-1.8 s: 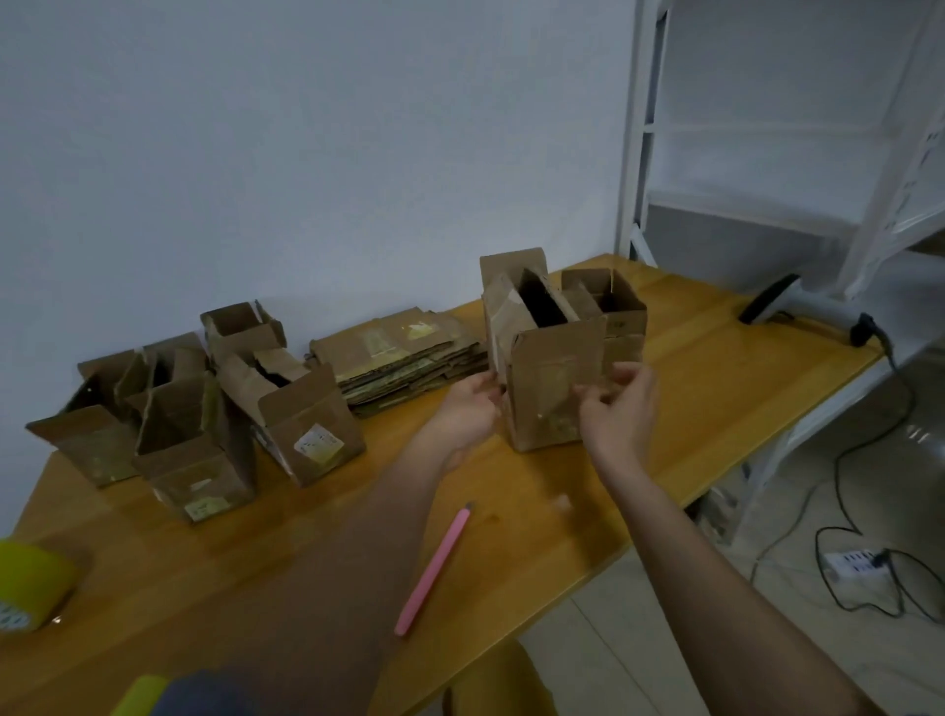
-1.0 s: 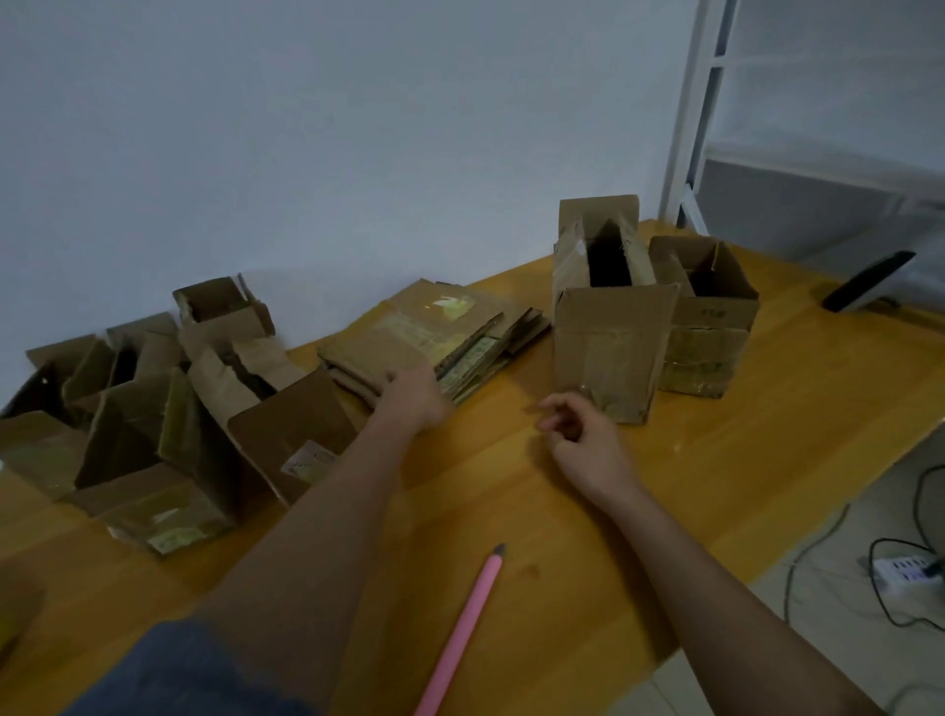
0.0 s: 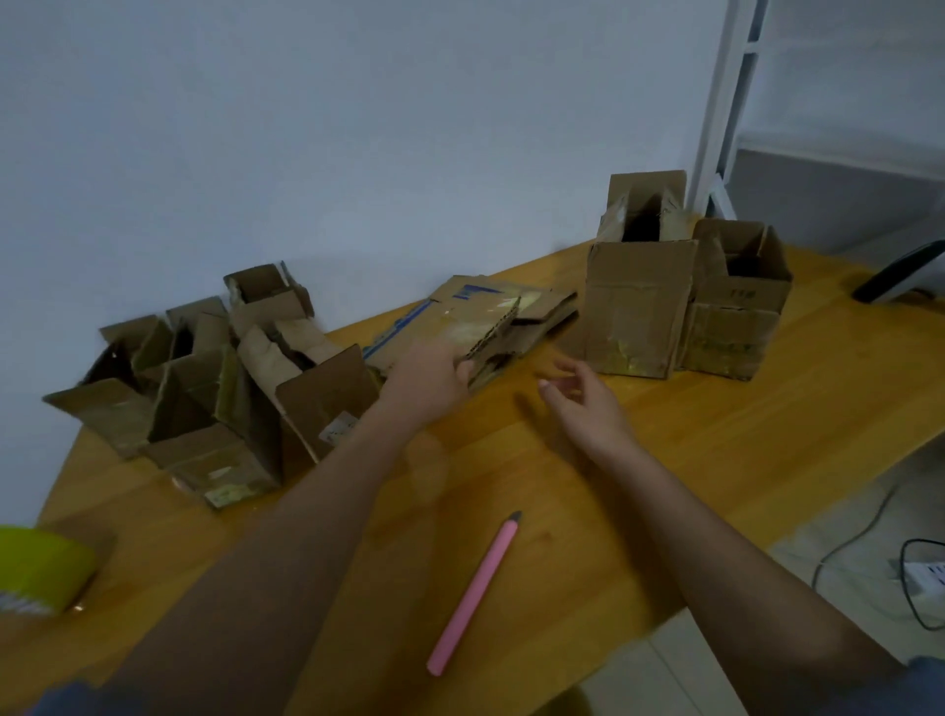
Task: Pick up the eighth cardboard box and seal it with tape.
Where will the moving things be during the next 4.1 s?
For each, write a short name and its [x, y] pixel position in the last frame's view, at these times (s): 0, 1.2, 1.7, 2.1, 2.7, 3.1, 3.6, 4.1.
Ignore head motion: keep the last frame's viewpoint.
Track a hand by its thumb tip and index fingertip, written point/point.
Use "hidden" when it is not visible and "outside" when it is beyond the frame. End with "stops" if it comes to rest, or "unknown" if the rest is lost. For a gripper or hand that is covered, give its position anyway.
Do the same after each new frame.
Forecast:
small cardboard box with shipping label and red sticker: [446, 337] [314, 528] [311, 544] [317, 549] [334, 577] [314, 557] [313, 558] [276, 609]
left hand: [467, 358]/[453, 387] [196, 489]/[239, 464] [244, 528]/[240, 491] [225, 522]/[217, 467] [239, 543]/[247, 531] [237, 557]/[254, 510] [242, 556]/[256, 505] outside/[120, 584]
right hand: [538, 377]/[550, 359] [395, 420]/[383, 394] [375, 444]/[377, 459] [375, 447]/[369, 384] [388, 460]/[365, 477] [371, 481]/[354, 469] [362, 482]/[356, 471] [369, 518]/[364, 474]

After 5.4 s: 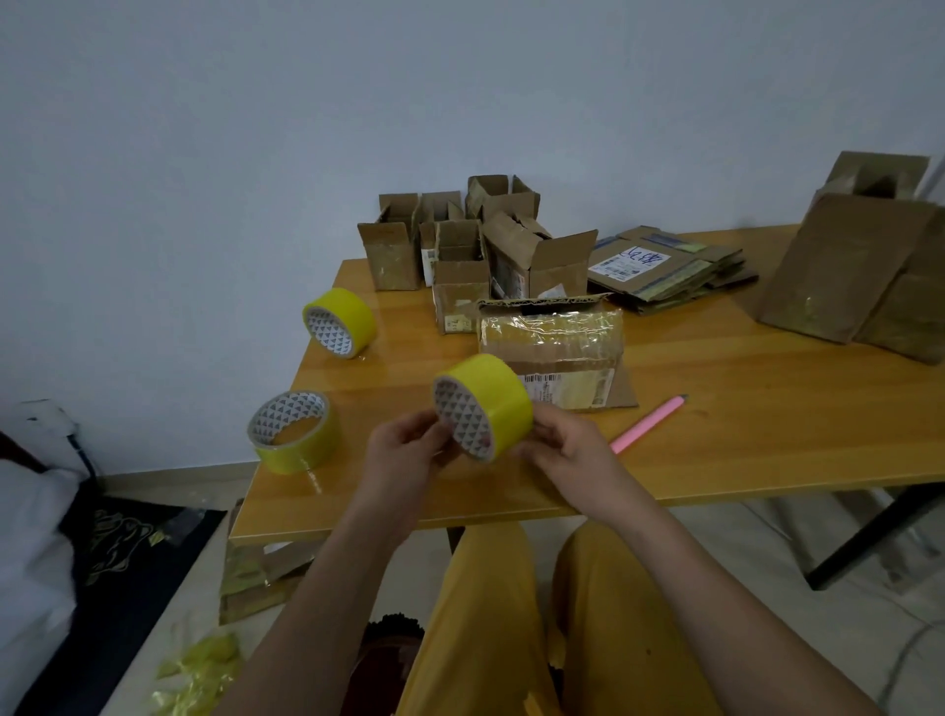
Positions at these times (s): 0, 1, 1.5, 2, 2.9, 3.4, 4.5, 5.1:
yellow tape roll: [483, 407] [457, 235] [455, 236] [455, 282] [488, 293] [496, 299] [500, 293] [491, 300]
left hand: [446, 424]/[457, 414] [433, 273]/[453, 273] [435, 263]/[443, 273] [437, 305]/[440, 310] [465, 305]/[452, 317] [478, 309]/[471, 320] [480, 301]/[468, 315] [463, 313]/[464, 314]
right hand: [520, 444]/[492, 413] [522, 259]/[520, 289] [608, 246]/[600, 273] [590, 285]/[586, 307] [601, 292]/[592, 311] [616, 291]/[599, 312] [594, 325]/[599, 341] [582, 326]/[568, 319]

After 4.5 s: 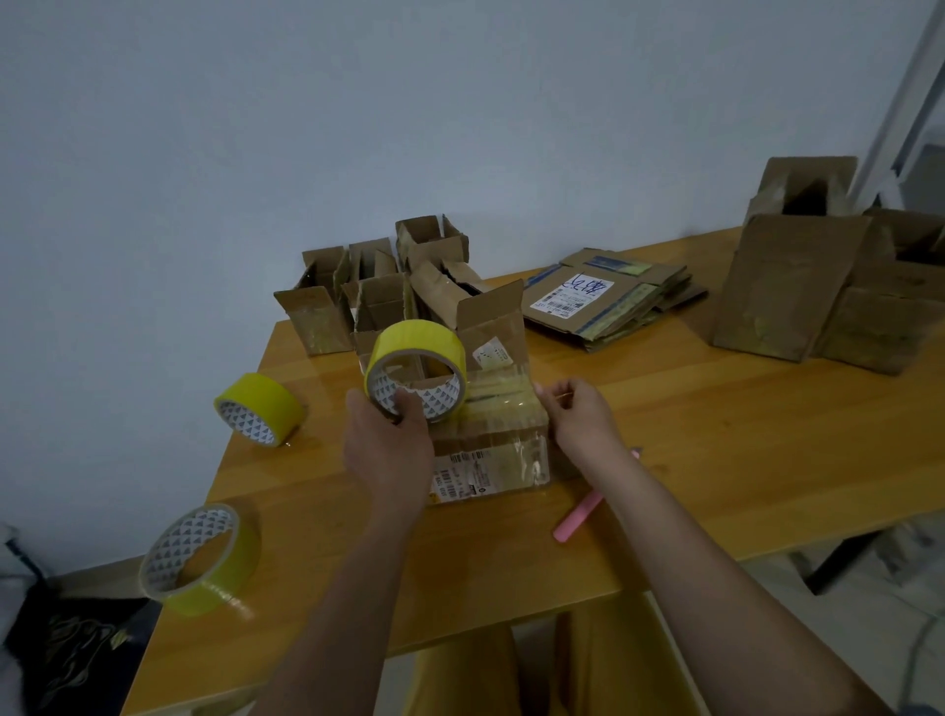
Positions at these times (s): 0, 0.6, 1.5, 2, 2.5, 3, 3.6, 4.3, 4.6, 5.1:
small cardboard box with shipping label and red sticker: [490, 438] [484, 445] [478, 436] [482, 436] [480, 425] [479, 426] [472, 429] stops
yellow tape roll: [415, 372] [405, 382] [408, 391] [370, 454] [401, 479] [404, 497] [413, 509] [397, 550] [398, 544] [405, 538]
left hand: [395, 382]/[383, 401] [378, 397]/[375, 403] [378, 345]/[401, 374] [361, 402]/[367, 435] [395, 418]/[400, 450] [406, 427]/[384, 472] [414, 441]/[399, 478] [406, 475]/[416, 468] [419, 469]/[429, 481] [420, 460]/[428, 458]
right hand: [531, 384]/[541, 399] [510, 399]/[498, 386] [480, 389]/[475, 374] [487, 387]/[475, 385] [431, 432]/[477, 375] [444, 435]/[447, 392] [445, 435]/[439, 396] [424, 440]/[441, 397] [425, 446]/[443, 401] [614, 478]/[586, 465]

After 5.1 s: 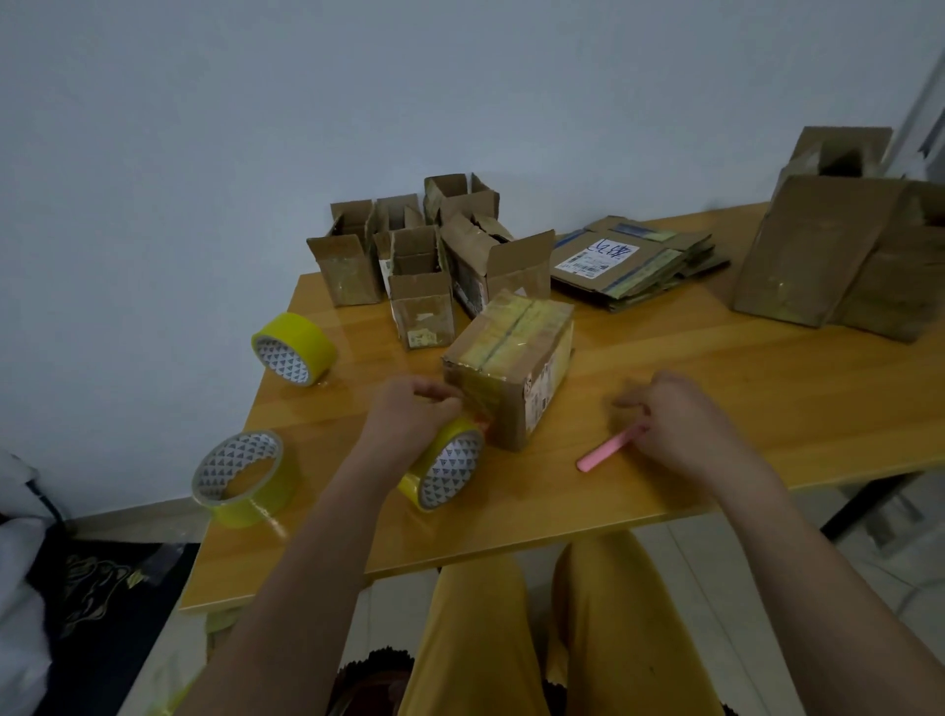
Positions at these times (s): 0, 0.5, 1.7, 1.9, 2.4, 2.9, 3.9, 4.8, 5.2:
yellow tape roll: [443, 464] [446, 457] [444, 457] [443, 454] [445, 456] [422, 467] [416, 477] [487, 476] [487, 477]
pink utility knife: [613, 446] [637, 366] [529, 415] [572, 420] [565, 428] [599, 386] stops
left hand: [459, 393]/[465, 392] [453, 384]/[463, 392] [447, 388]/[463, 385] [447, 385]/[462, 382] [448, 383]/[461, 383] [459, 396]/[465, 398] [446, 403]/[441, 354] [485, 479]/[504, 411] [489, 411]/[487, 374]
right hand: [638, 423]/[611, 411] [590, 365]/[580, 360] [507, 412]/[516, 417] [545, 413]/[550, 422] [572, 381]/[565, 337] [479, 380]/[479, 341] [457, 425]/[461, 446] [535, 484]/[587, 453] [596, 446]/[581, 432]

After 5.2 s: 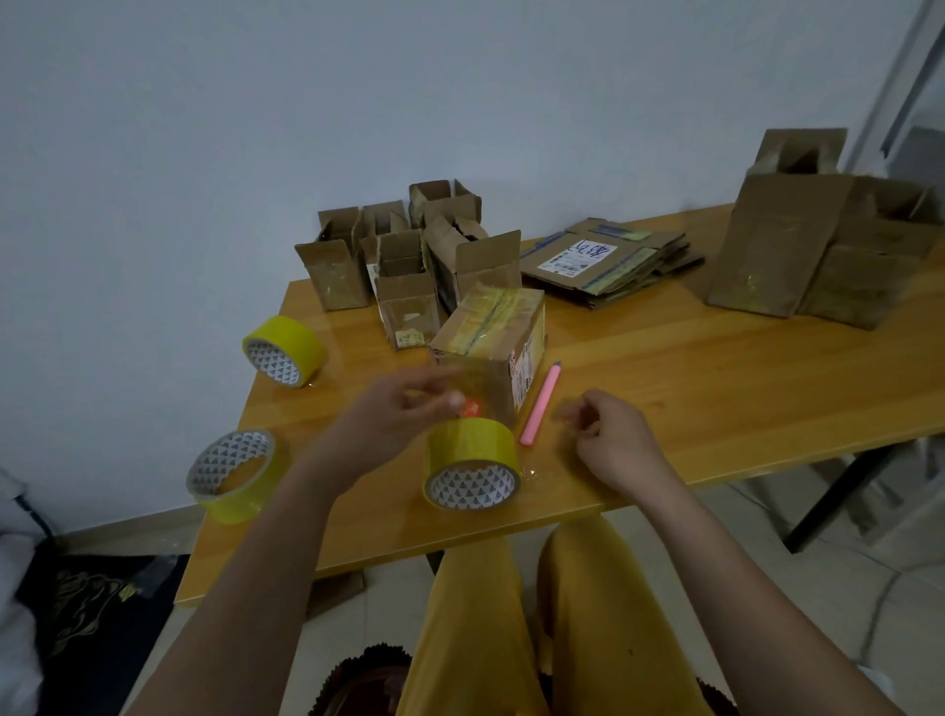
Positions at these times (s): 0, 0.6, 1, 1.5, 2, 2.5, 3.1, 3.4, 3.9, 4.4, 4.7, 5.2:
small cardboard box with shipping label and red sticker: [492, 350] [501, 351] [477, 370] [478, 366] [426, 314] [412, 381] [419, 375] [427, 374] [425, 367] [322, 359] [315, 349] [359, 291]
small narrow open cardboard box: [406, 289] [406, 289] [406, 289] [406, 289] [406, 289] [406, 289] [406, 289] [406, 289] [406, 289] [406, 289] [398, 288] [427, 288]
left hand: [471, 399]/[470, 366] [469, 333]/[468, 332] [423, 345]/[419, 358] [429, 345]/[431, 366] [344, 295]/[361, 316] [341, 373]/[329, 366] [367, 372]/[338, 355] [374, 369]/[412, 335] [362, 380]/[390, 348] [290, 390]/[286, 373] [292, 356]/[290, 349] [353, 316]/[346, 295]
right hand: [576, 433]/[562, 420] [556, 293]/[564, 282] [505, 307]/[496, 321] [504, 303]/[517, 358] [470, 268]/[492, 243] [463, 321]/[460, 344] [476, 322]/[474, 305] [488, 319]/[477, 297] [488, 315]/[471, 296] [414, 282]/[404, 261] [414, 312]/[405, 313] [438, 294]/[420, 277]

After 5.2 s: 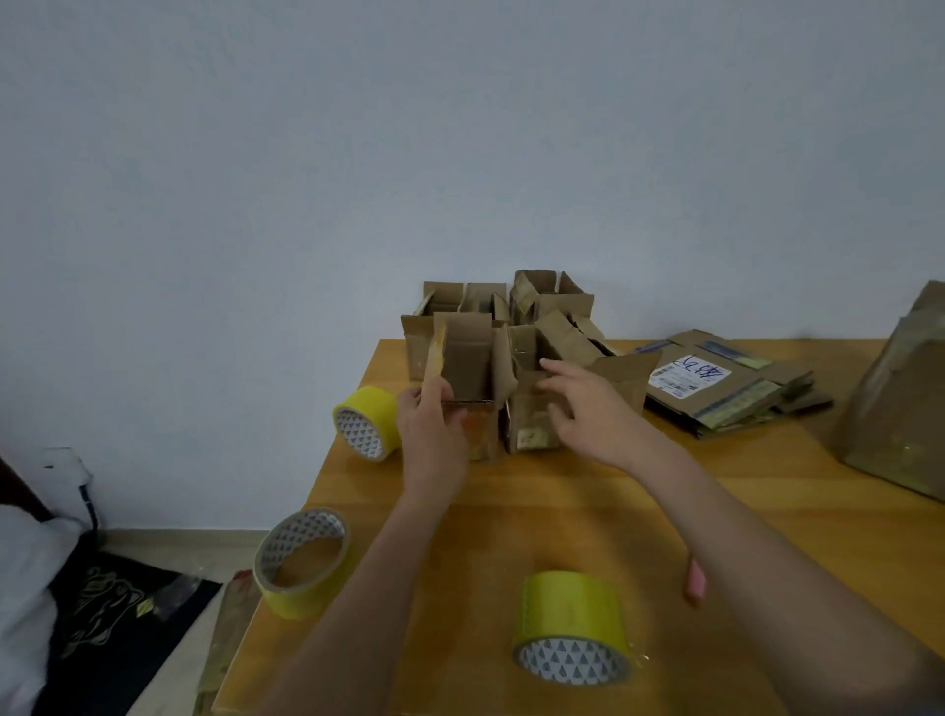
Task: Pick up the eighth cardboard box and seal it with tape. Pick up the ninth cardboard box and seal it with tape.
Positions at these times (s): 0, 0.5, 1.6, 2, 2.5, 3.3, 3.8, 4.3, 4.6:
small cardboard box with shipping label and red sticker: [465, 384] [487, 358] stops
cardboard box with blue tape and white label: [707, 376] [707, 376] [730, 360] [780, 368] [781, 362] [549, 442] [556, 451] [553, 466] [557, 466]
small narrow open cardboard box: [532, 390] [546, 362] stops
left hand: [456, 411]/[455, 390] [604, 423]/[627, 403] [729, 379]/[720, 396] [735, 391]/[740, 406] [727, 321]/[744, 348] [455, 338]/[475, 369] [510, 416]/[478, 352] [505, 420]/[506, 401] [488, 406]/[470, 383]
right hand: [548, 403]/[529, 379] [721, 416]/[702, 394] [756, 445]/[774, 425] [799, 429]/[822, 421] [867, 356]/[904, 338] [678, 386]/[696, 339] [653, 411]/[661, 359] [651, 417]/[627, 388] [650, 412]/[631, 431]

